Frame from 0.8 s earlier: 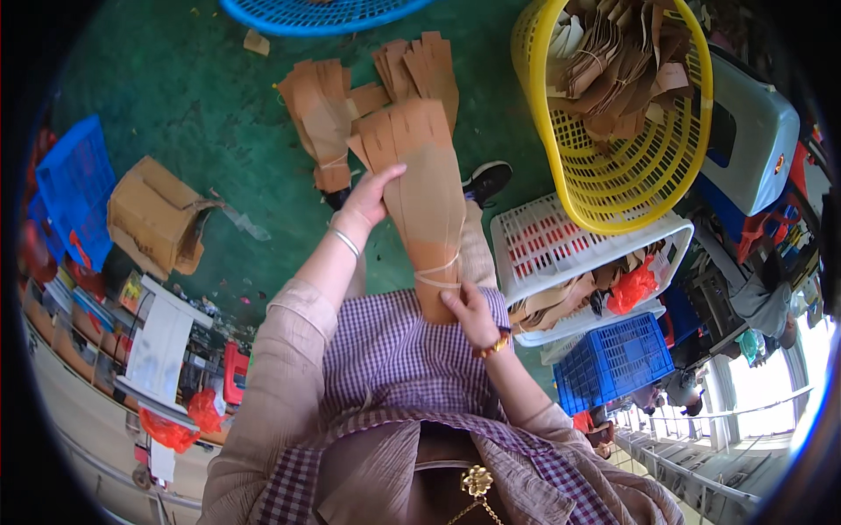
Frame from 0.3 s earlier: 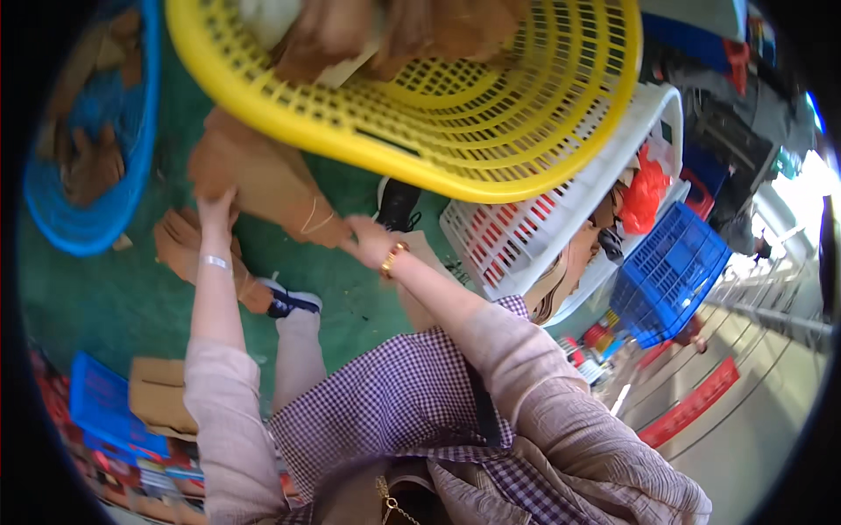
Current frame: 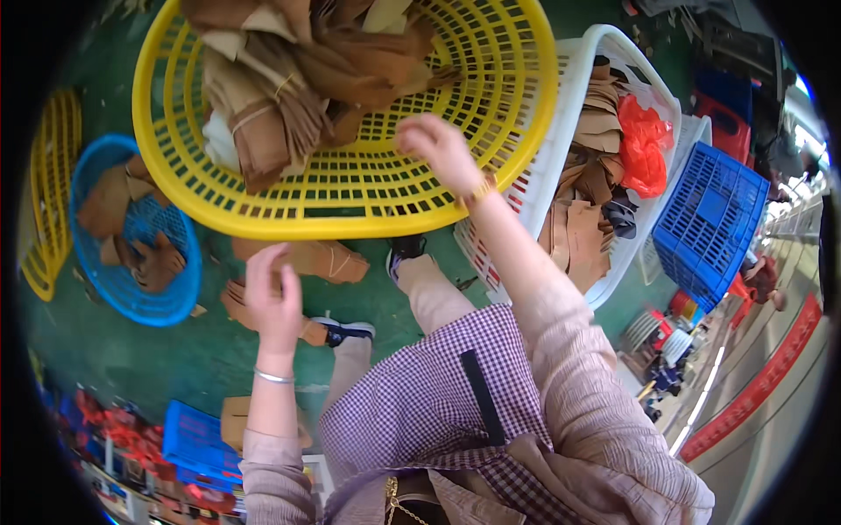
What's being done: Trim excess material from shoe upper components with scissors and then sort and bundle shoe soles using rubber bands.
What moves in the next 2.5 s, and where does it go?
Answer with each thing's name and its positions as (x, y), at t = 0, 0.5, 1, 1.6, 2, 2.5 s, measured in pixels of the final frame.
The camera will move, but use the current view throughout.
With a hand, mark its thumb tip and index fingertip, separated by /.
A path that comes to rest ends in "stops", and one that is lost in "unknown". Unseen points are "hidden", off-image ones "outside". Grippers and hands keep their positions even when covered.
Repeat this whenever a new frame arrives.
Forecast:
tan shoe-piece bundle with yellow band: (371, 66) (369, 84) (474, 245) (355, 419) (346, 445) (320, 437)
left hand: (283, 268)/(279, 247) (310, 213)/(310, 201) (312, 208)/(311, 203) (329, 395)/(348, 380) (341, 447)/(372, 431) (327, 445)/(346, 426)
right hand: (403, 143)/(395, 136) (333, 101)/(357, 106) (505, 234)/(463, 222) (413, 455)/(386, 412) (389, 450)/(375, 414) (359, 451)/(348, 420)

